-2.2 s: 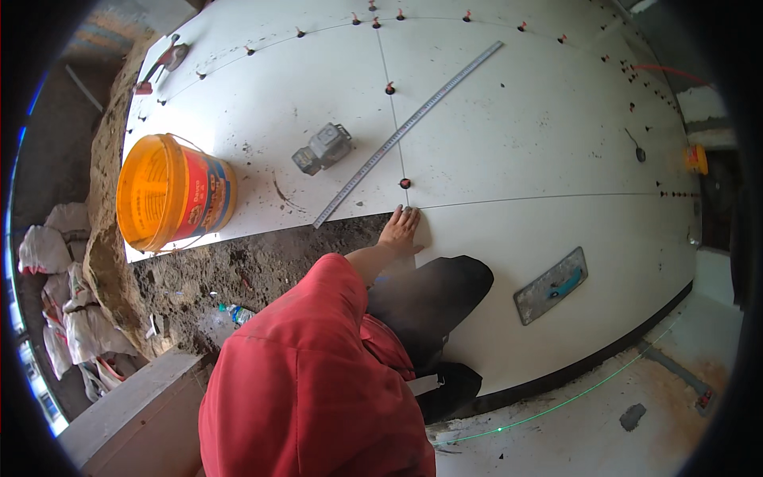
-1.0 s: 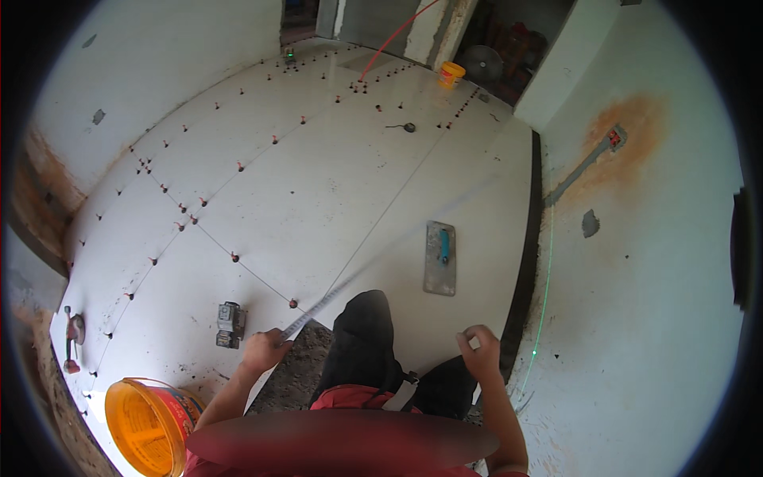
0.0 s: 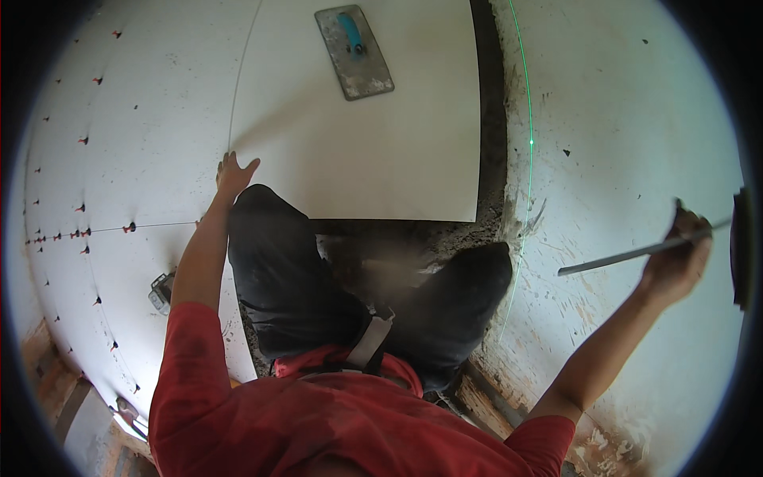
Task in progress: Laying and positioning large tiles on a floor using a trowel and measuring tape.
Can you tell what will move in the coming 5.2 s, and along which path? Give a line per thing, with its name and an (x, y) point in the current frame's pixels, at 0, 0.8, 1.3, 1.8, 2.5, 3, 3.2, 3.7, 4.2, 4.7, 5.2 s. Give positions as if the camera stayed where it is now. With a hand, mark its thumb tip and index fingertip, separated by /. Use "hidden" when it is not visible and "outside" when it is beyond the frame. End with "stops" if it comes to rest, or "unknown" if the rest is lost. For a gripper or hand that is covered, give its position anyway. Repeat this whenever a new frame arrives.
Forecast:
long steel ruler: (662, 246) (567, 224) (575, 221) (647, 273) (584, 8) outside outside outside (262, 28) (269, 34) (269, 34)
rectangular float trowel with teal handle: (354, 51) (354, 51) (354, 51) (354, 51) (354, 51) (354, 51) (354, 51) (354, 51) (346, 52) (432, 82) (449, 64)
left hand: (260, 163)/(230, 149) (278, 159)/(238, 137) (278, 163)/(240, 142) (279, 180)/(243, 158) (280, 61)/(248, 59) (275, 52)/(247, 52) (275, 53)/(248, 51) (278, 55)/(250, 53) (264, 61)/(244, 59) (377, 48)/(360, 34) (379, 46)/(361, 30)
right hand: (703, 246)/(691, 227) (585, 230)/(581, 234) (584, 222)/(582, 226) (634, 258)/(630, 260) (583, 8)/(585, 12) outside outside outside (338, 54)/(350, 51) (428, 83)/(434, 85) (448, 70)/(455, 73)

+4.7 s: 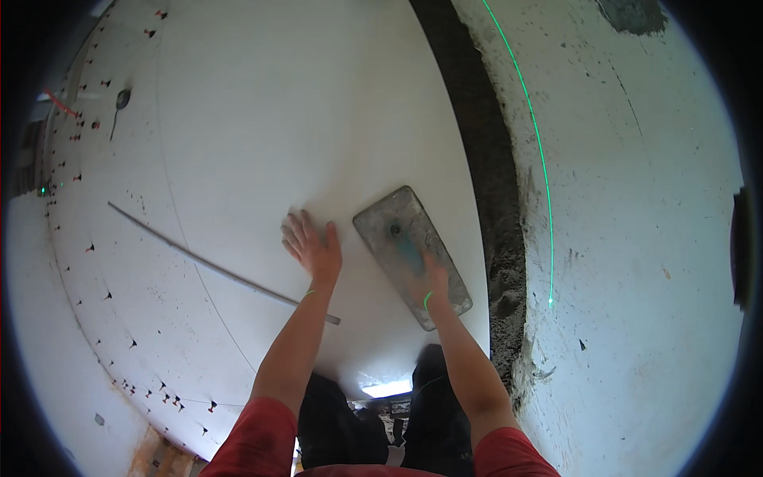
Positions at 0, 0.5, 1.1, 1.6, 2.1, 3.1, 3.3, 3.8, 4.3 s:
rectangular float trowel with teal handle: (411, 255) (422, 241) (428, 231) (412, 217) (399, 165) (391, 160) (384, 186) (387, 163) (375, 176)
left hand: (326, 228)/(296, 215) (328, 218)/(294, 209) (335, 211)/(299, 203) unknown
right hand: (405, 267)/(416, 257) (421, 270)/(433, 262) (422, 254)/(434, 250) (412, 243)/(421, 236) (400, 195)/(411, 187) (384, 175)/(387, 165) (388, 220)/(396, 204) (370, 175)/(379, 167) (373, 201)/(382, 192)

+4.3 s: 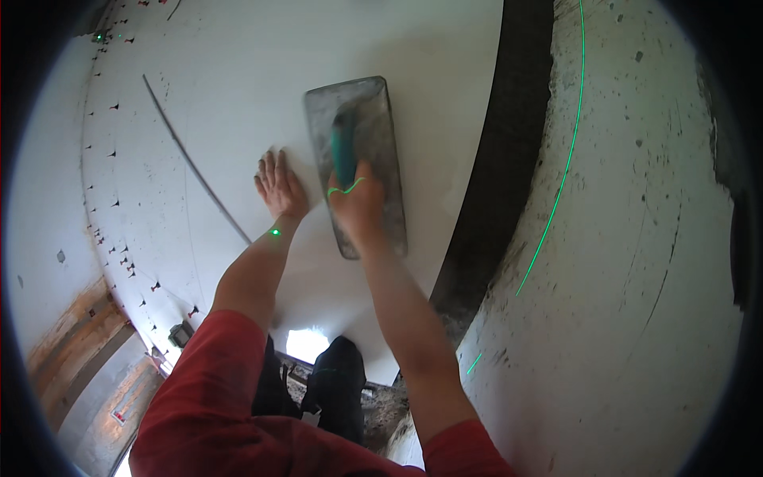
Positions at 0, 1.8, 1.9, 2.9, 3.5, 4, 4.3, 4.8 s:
rectangular float trowel with teal handle: (355, 165) (290, 258) (294, 269) (273, 262) (281, 265) (341, 287) (365, 319) (345, 314)
left hand: (291, 172)/(281, 151) (215, 225)/(192, 221) (214, 224)/(192, 220) (218, 223)/(196, 217) (225, 228)/(202, 221) (295, 305)/(263, 261) (302, 306)/(271, 262) (295, 303)/(263, 259)
right hand: (337, 189)/(351, 184) (282, 276)/(292, 274) (280, 281)/(290, 278) (266, 271)/(272, 268) (275, 269)/(287, 264) (333, 305)/(348, 302) (356, 318)/(371, 317) (338, 328)/(352, 326)

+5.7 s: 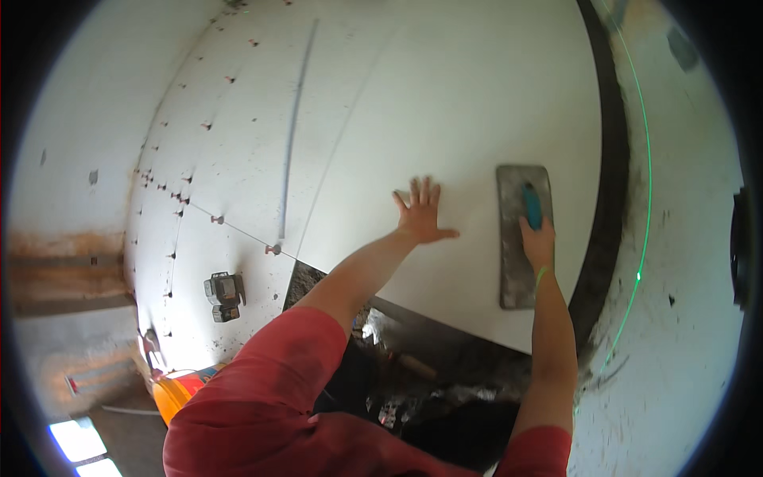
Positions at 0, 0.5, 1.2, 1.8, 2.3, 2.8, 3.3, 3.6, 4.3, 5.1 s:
rectangular float trowel with teal handle: (526, 235) (517, 255) (483, 224) (495, 233) (443, 222) (440, 222) (453, 248) (507, 242) (516, 135) (452, 135)
left hand: (457, 234)/(434, 182) (357, 203)/(322, 192) (352, 207)/(317, 198) (355, 202)/(321, 191) (348, 242)/(311, 227) (337, 267)/(298, 252) (343, 263)/(305, 246) (366, 194)/(329, 178) (382, 145)/(349, 136) (380, 155)/(348, 140)
right hand: (525, 216)/(536, 219) (520, 244)/(528, 248) (484, 240)/(496, 241) (471, 241)/(484, 242) (430, 214)/(446, 214) (439, 247)/(456, 244) (440, 243)/(460, 241) (498, 225)/(510, 235) (513, 127)/(523, 136) (445, 142)/(457, 144)

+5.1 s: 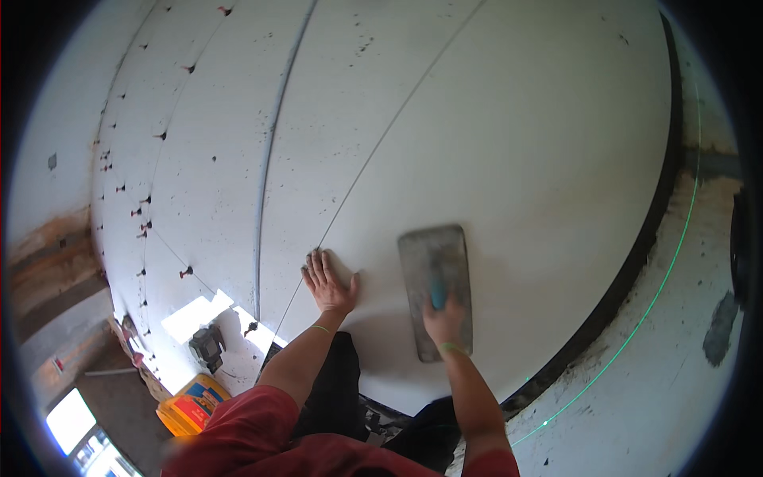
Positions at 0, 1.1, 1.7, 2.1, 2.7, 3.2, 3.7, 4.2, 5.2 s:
rectangular float trowel with teal handle: (436, 290) (548, 301) (482, 202) (471, 206) (564, 235) (568, 230) (502, 197) (466, 337) (436, 360)
left hand: (356, 278)/(322, 254) (434, 165)/(396, 141) (416, 170)/(385, 148) (413, 170)/(385, 148) (416, 168)/(388, 143) (411, 162)/(385, 140) (411, 158)/(385, 138) (386, 204)/(354, 184) (304, 363)/(281, 347)
right hand: (426, 300)/(437, 303) (542, 300)/(551, 294) (474, 212)/(484, 216) (468, 210)/(478, 213) (566, 234)/(569, 242) (555, 227)/(562, 232) (496, 190)/(505, 194) (463, 340)/(468, 343) (432, 361)/(439, 362)

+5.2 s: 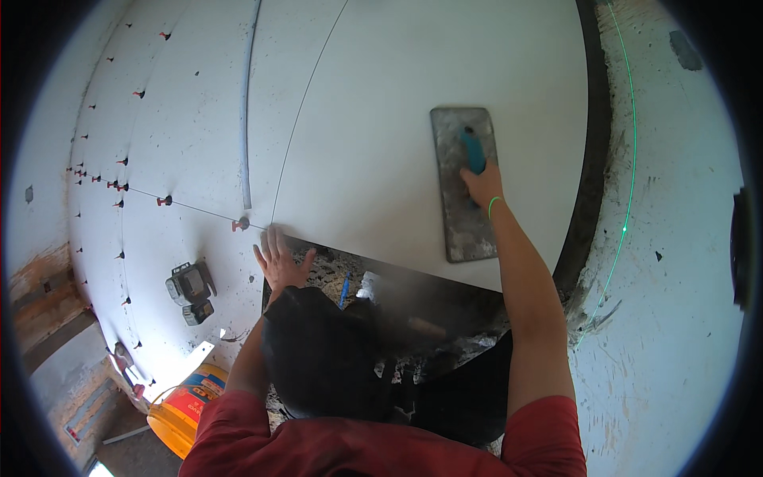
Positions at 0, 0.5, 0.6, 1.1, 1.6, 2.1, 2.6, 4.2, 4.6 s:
long steel ruler: (246, 95) (246, 95) (246, 95) (275, 57) (269, 54) (222, 75) outside (651, 406) (647, 392)
rectangular float trowel with teal handle: (467, 182) (455, 193) (447, 173) (445, 159) stops
left hand: (310, 251)/(277, 228) (316, 239)/(278, 213) (315, 240)/(278, 213) (268, 180)/(241, 168) (252, 178)/(246, 172) (203, 191)/(201, 190) (224, 257)/(217, 257) (331, 191)/(321, 134) (327, 190)/(321, 134)
right hand: (464, 170)/(472, 175) (459, 181)/(472, 182) (439, 158)/(456, 162) (489, 218)/(504, 193) (516, 378)/(525, 377) (523, 366)/(528, 368) (556, 300)/(560, 292) (673, 414)/(659, 422) (680, 406)/(666, 417)

